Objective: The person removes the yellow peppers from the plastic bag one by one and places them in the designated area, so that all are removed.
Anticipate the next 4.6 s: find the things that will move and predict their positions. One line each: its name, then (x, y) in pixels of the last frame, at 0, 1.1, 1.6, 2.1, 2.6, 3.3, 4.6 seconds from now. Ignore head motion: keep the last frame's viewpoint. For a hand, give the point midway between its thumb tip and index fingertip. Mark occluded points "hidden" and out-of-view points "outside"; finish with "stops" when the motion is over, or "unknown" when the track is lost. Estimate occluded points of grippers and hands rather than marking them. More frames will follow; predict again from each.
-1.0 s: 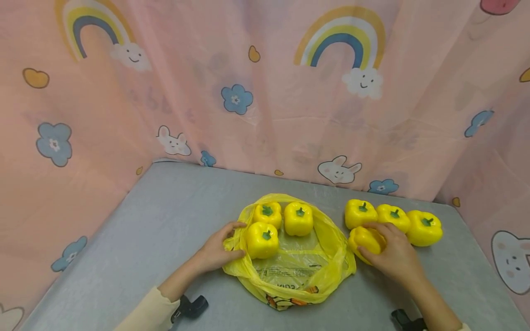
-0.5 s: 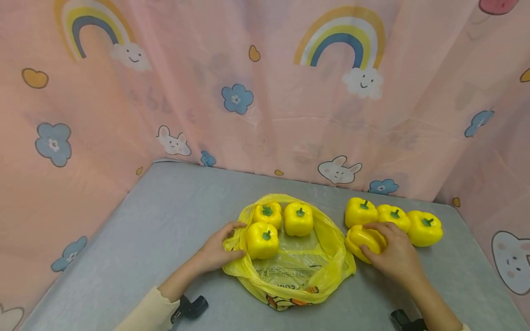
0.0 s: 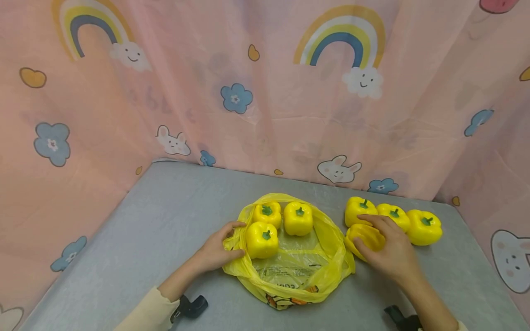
yellow bell pepper: (298, 219) (298, 219) (298, 216) (299, 216) (301, 216) (310, 220) (381, 224)
right hand: (360, 227) (308, 214) (305, 213) (303, 213) (306, 213) (316, 214) (386, 218)

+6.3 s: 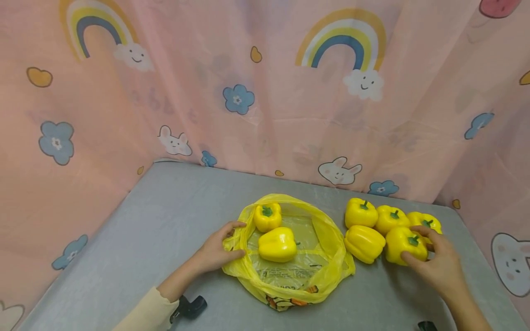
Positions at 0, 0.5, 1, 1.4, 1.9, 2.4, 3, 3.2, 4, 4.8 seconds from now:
right hand: (413, 239) (407, 243) (405, 243) (407, 240) (403, 231) (367, 230) (321, 231) (309, 234) (291, 238) (290, 239)

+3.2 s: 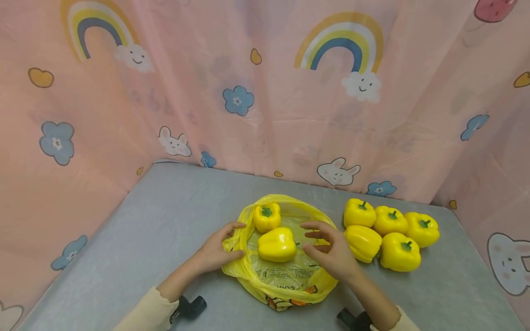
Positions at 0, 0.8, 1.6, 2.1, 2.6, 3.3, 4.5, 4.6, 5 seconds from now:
yellow bell pepper: (277, 245) (276, 245) (278, 245) (286, 243) (306, 235) (348, 228) (448, 244) (449, 246) (444, 251)
right hand: (308, 233) (290, 238) (289, 239) (295, 237) (315, 229) (356, 221) (453, 238) (453, 240) (445, 244)

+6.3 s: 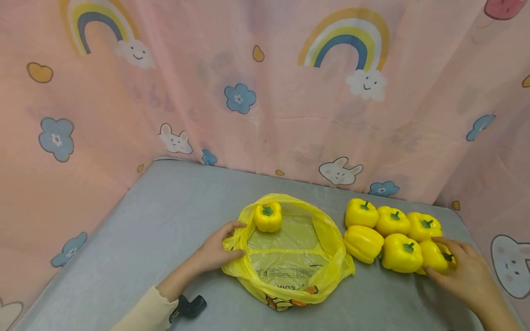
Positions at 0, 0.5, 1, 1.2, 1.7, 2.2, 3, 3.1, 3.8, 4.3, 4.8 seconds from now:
right hand: (435, 250) (435, 242) (405, 232) (389, 227) (353, 216) (318, 209) (283, 210) (280, 211) (274, 214) (273, 215) (281, 216)

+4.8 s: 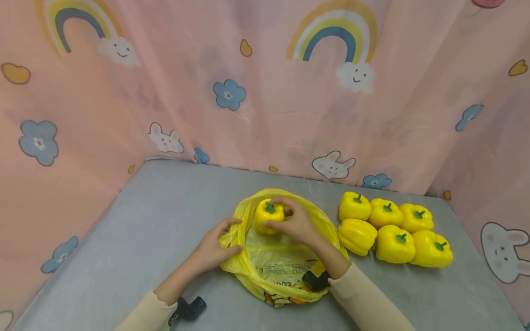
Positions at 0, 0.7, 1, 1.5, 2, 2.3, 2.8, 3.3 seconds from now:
yellow bell pepper: (270, 216) (288, 217) (301, 221) (332, 231) (361, 257) (365, 265) (360, 268) (360, 268)
right hand: (275, 212) (293, 214) (306, 217) (337, 228) (365, 254) (368, 261) (363, 266) (364, 266)

